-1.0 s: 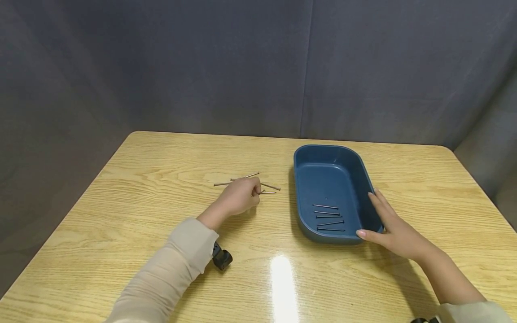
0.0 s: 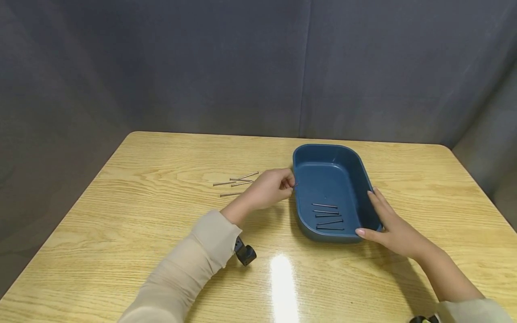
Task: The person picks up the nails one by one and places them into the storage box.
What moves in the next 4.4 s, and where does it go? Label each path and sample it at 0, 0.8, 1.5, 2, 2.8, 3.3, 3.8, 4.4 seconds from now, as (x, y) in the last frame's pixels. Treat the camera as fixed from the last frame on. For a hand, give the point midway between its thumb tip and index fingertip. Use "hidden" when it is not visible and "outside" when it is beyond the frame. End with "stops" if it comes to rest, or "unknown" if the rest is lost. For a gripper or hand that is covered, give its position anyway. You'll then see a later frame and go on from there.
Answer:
metal nail: (292, 187) (321, 188) (328, 194) (334, 195) (336, 195) (336, 197) (334, 200) hidden
left hand: (291, 187) (315, 189) (323, 194) (329, 193) stops

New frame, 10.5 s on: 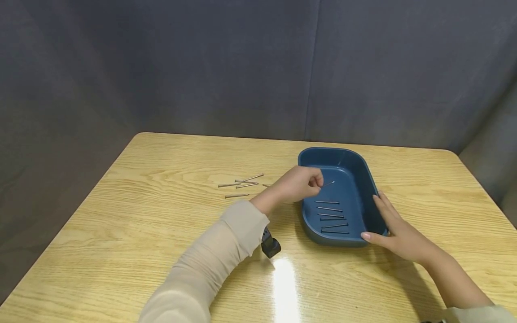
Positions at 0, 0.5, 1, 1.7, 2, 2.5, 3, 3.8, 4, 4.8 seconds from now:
metal nail: (326, 185) (333, 188) (338, 190) (339, 189) (339, 191) (338, 193) (336, 196) (336, 196) (336, 197) (329, 198)
left hand: (316, 187) (322, 189) (327, 191) (329, 190) (329, 191) (330, 190) (328, 191) (327, 191) (328, 191) (332, 187)

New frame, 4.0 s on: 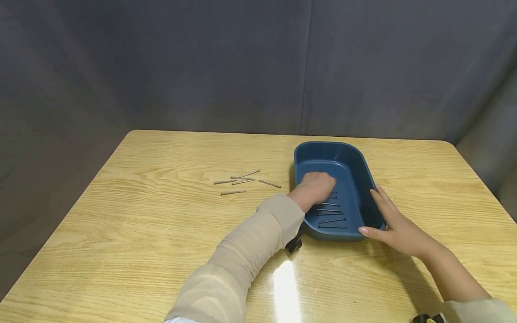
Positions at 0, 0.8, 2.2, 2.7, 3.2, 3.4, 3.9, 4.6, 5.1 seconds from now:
left hand: (325, 186) (329, 182) (304, 183) (282, 185) (264, 188) (257, 189) (242, 191) (234, 193) (234, 194)

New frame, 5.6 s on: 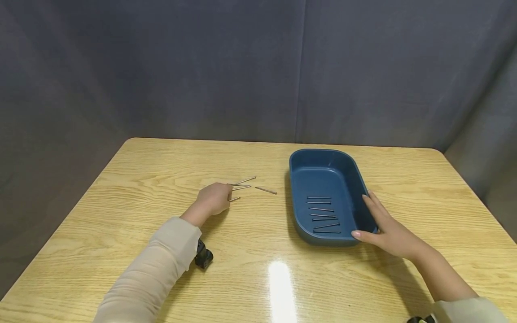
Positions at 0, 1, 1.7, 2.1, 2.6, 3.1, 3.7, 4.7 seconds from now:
metal nail: (233, 200) (250, 195) (268, 188) (283, 183) (293, 180) (303, 181) (313, 183) (327, 187)
left hand: (232, 201) (250, 196) (266, 188) (279, 184) (288, 183) (297, 182) (306, 184) (319, 189)

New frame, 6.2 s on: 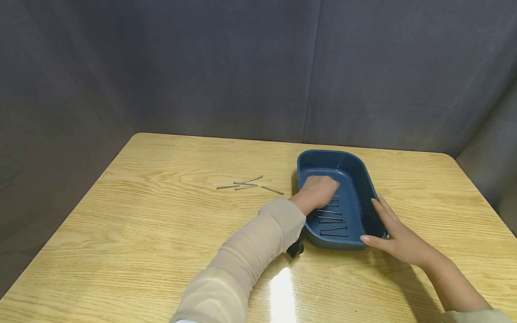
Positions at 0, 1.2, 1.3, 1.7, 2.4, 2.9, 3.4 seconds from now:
metal nail: (337, 196) (335, 197) (335, 197) (335, 195) (334, 183) stops
left hand: (330, 189) (325, 192) (325, 192) (330, 187) (326, 179) (312, 175) (287, 176)

